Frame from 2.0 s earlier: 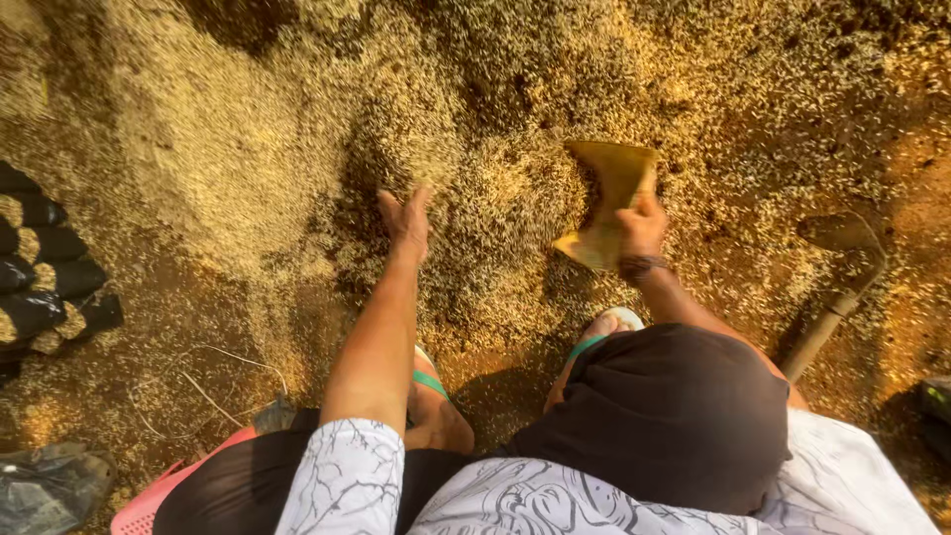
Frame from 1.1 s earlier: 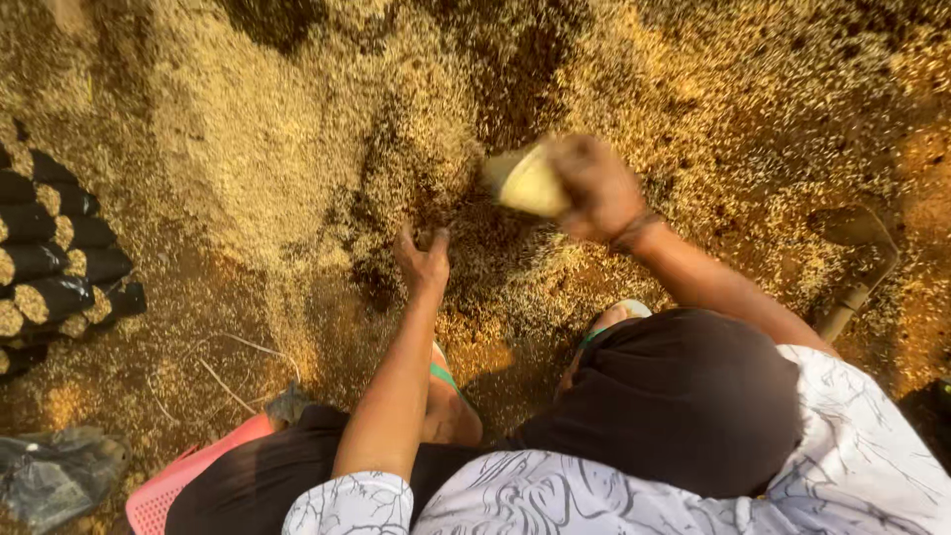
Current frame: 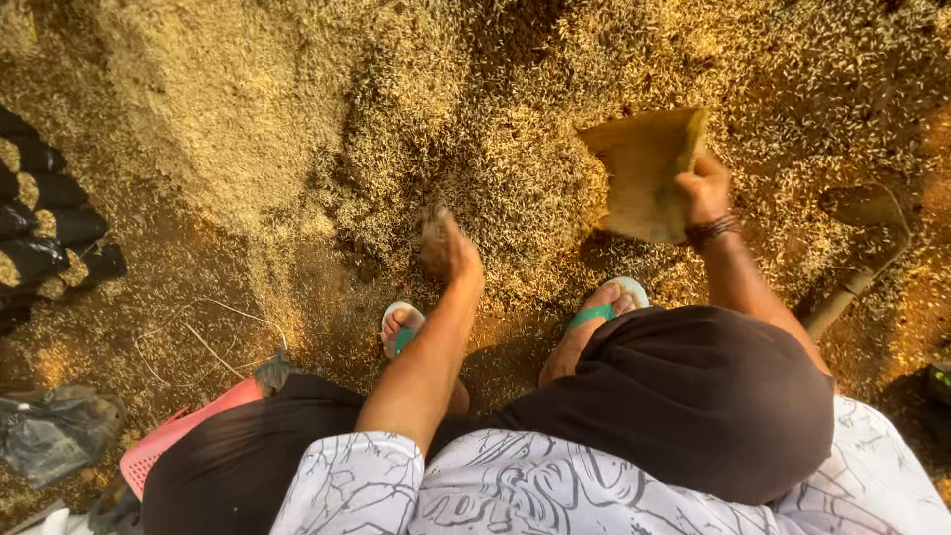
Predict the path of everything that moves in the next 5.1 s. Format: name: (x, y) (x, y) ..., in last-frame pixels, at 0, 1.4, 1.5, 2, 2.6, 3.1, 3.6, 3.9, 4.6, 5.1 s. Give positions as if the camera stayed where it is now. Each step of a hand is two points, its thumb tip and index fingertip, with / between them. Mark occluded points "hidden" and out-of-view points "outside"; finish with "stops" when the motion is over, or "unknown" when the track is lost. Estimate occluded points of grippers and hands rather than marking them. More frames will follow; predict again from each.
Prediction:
yellow plastic scoop: (648, 171) (694, 97) (698, 90) (445, 155) hidden hidden (542, 221) (527, 226) (511, 219) (504, 215)
dark clump of soil: hidden hidden hidden hidden hidden hidden (300, 330) (353, 268) (348, 201) (318, 217)
right hand: (679, 178)/(672, 137) (690, 136)/(714, 102) (667, 141)/(712, 77) (507, 190)/(446, 86) (531, 244)/(563, 176) (511, 255)/(539, 194) (552, 200)/(568, 160) (537, 210)/(557, 171) (517, 205)/(554, 161) (509, 209)/(547, 159)

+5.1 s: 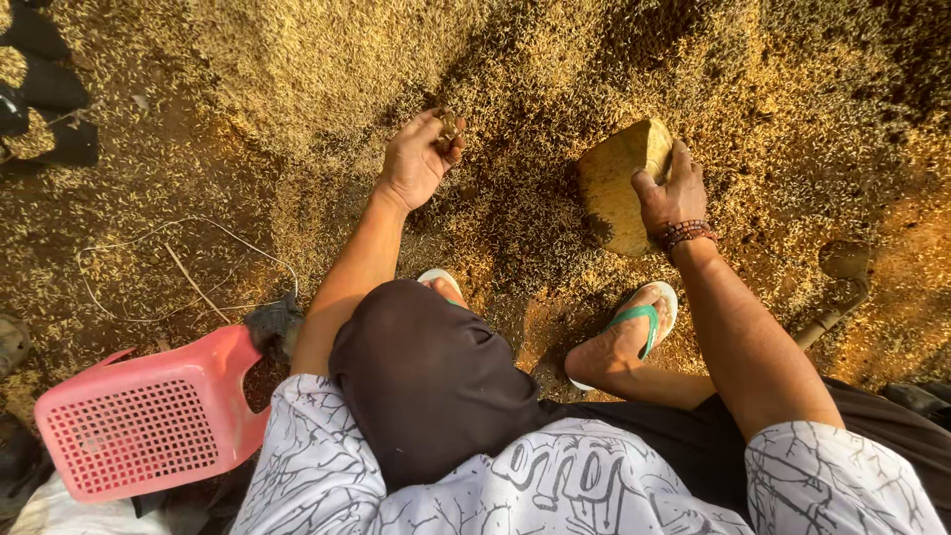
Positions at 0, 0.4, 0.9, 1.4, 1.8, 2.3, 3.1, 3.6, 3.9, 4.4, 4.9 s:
yellow plastic scoop: (621, 184) (619, 185) (620, 185) (621, 191) (693, 238) (514, 175) (544, 323) (501, 285) (513, 150) (415, 174) (579, 144)
left hand: (438, 125)/(447, 116) (444, 125)/(459, 133) (460, 147)/(466, 127) (465, 122)/(468, 146) (502, 143)/(495, 145) (495, 182)/(512, 171) (419, 209)/(406, 193) (416, 206)/(387, 171) (390, 185)/(372, 161) (358, 153)/(341, 134) (429, 141)/(416, 113)
right hand: (640, 177)/(681, 141) (637, 180)/(679, 141) (634, 181)/(677, 139) (640, 202)/(678, 148) (726, 240)/(753, 200) (538, 238)/(572, 166) (549, 316)/(571, 281) (497, 281)/(526, 263) (516, 158)/(551, 155) (423, 165)/(455, 167) (592, 171)/(616, 158)

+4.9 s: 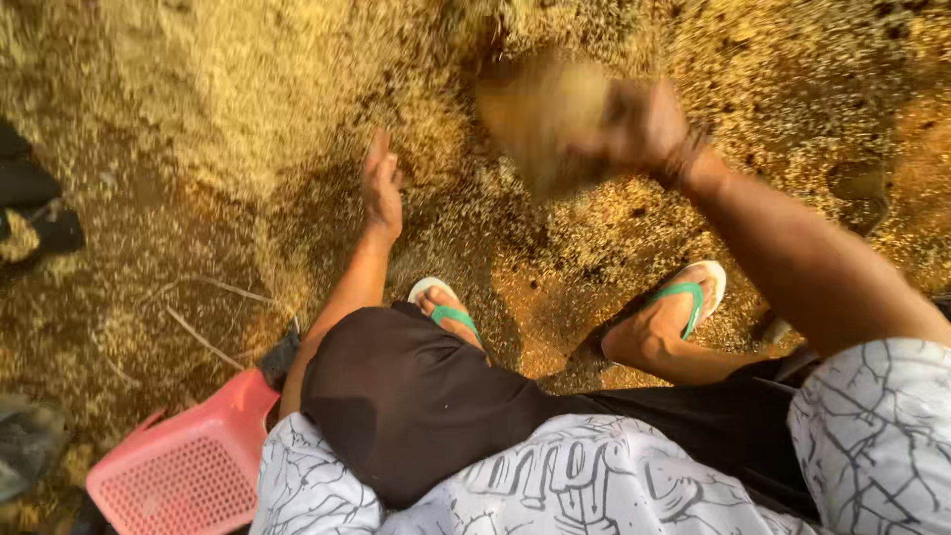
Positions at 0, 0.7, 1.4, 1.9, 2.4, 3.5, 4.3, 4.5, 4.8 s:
yellow plastic scoop: (547, 122) (567, 140) (612, 195) (652, 214) (786, 227) (613, 166) (803, 152) (729, 135) (628, 123)
left hand: (393, 152)/(377, 124) (497, 71)/(456, 87) (484, 184)/(463, 205) (513, 180)/(454, 176) (532, 172)/(500, 170) (567, 169)/(560, 169) (484, 124)/(432, 123) (499, 100)/(446, 105) (556, 66)/(501, 78)
right hand: (566, 147)/(590, 127) (581, 164)/(612, 147) (614, 188)/(647, 172) (646, 200)/(677, 178) (806, 248)/(816, 217) (641, 214)/(645, 199) (846, 148)/(886, 124) (770, 128)/(777, 108) (640, 122)/(666, 81)

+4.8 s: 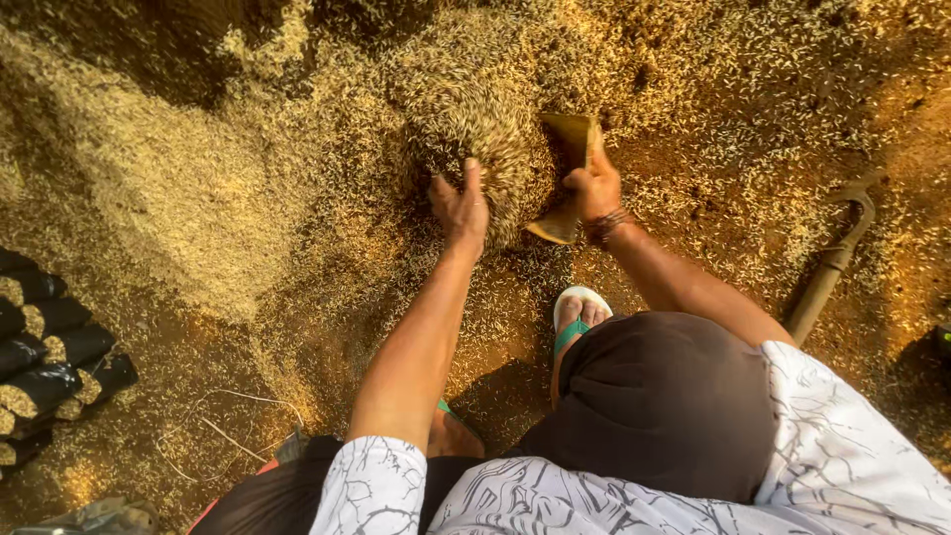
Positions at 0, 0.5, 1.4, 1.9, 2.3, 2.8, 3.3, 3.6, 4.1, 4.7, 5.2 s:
yellow plastic scoop: (565, 178) (563, 195) outside (660, 41) (537, 109) (587, 109) (610, 157) (548, 186) (566, 180) (654, 17) (456, 161)
left hand: (466, 156)/(432, 169) (419, 211)/(390, 204) (445, 247)/(399, 237) (450, 250)/(400, 236) (450, 251)/(399, 237) (441, 249)/(400, 239) (461, 198)/(421, 193) (468, 180)/(433, 184) (400, 228)/(366, 218) (420, 252)/(376, 245) (430, 258)/(383, 249)
right hand: (573, 177)/(594, 129) (593, 193)/(590, 206) (677, 0)/outside (681, 43)/(704, 5) (559, 122)/(566, 68) (621, 125)/(619, 68) (642, 149)/(646, 131) (560, 181)/(563, 154) (603, 197)/(592, 175) (674, 19)/outside (486, 207)/(445, 155)

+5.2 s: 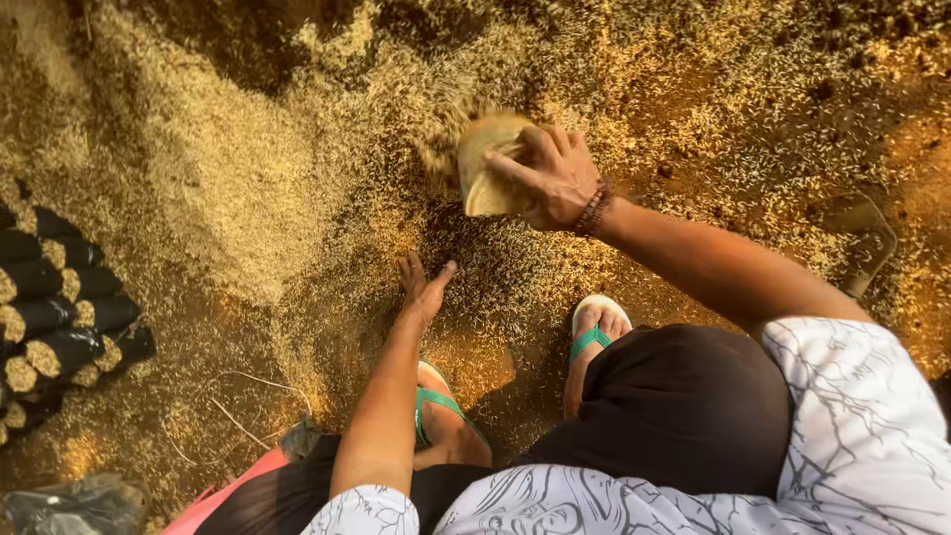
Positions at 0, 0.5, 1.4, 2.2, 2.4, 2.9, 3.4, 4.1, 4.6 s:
yellow plastic scoop: (493, 163) (471, 189) (541, 140) (577, 216) (562, 147) (522, 195) (527, 212) (532, 223) (480, 213)
left hand: (454, 261)/(408, 250) (451, 263)/(410, 248) (453, 262)/(408, 251) (487, 191)/(446, 209) (477, 184)/(456, 180) (476, 204)/(471, 200) (482, 211)/(475, 213) (471, 221)/(457, 217) (493, 257)/(449, 239)
right hand: (515, 211)/(485, 155) (497, 241)/(439, 222) (558, 145)/(559, 135) (593, 224)/(609, 176) (586, 186)/(596, 112) (555, 222)/(539, 178) (561, 229)/(545, 169) (567, 232)/(550, 177) (511, 216)/(486, 172)

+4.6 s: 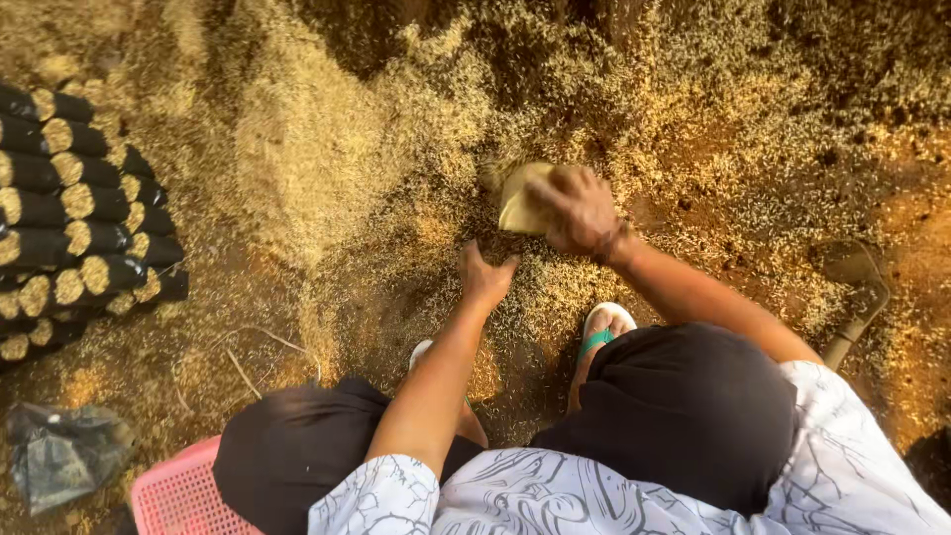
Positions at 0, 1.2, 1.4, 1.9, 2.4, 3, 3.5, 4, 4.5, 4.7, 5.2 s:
yellow plastic scoop: (526, 198) (588, 237) (759, 115) (638, 214) (781, 327) stops
short hoe with wooden handle: (853, 328) (853, 328) (853, 328) (853, 328) (853, 328) (851, 323) (818, 82) outside (469, 104) (477, 106) (506, 109)
left hand: (518, 261)/(480, 241) (523, 201)/(504, 176) (471, 200)/(447, 187) (501, 222)/(476, 205) (480, 196)/(458, 178) (308, 235)/(279, 221) (313, 202)/(280, 171) (375, 132)/(326, 96) (396, 126)/(351, 128) (395, 153)/(360, 138) (344, 157)/(336, 170)
right hand: (545, 218)/(534, 172) (617, 242)/(615, 244) (792, 118)/(781, 117) (696, 215)/(671, 216) (802, 331)/(759, 340) (792, 356)/(799, 368) (847, 203)/(874, 184) outside (500, 179)/(506, 167) (518, 177)/(525, 171) (534, 196)/(539, 184)

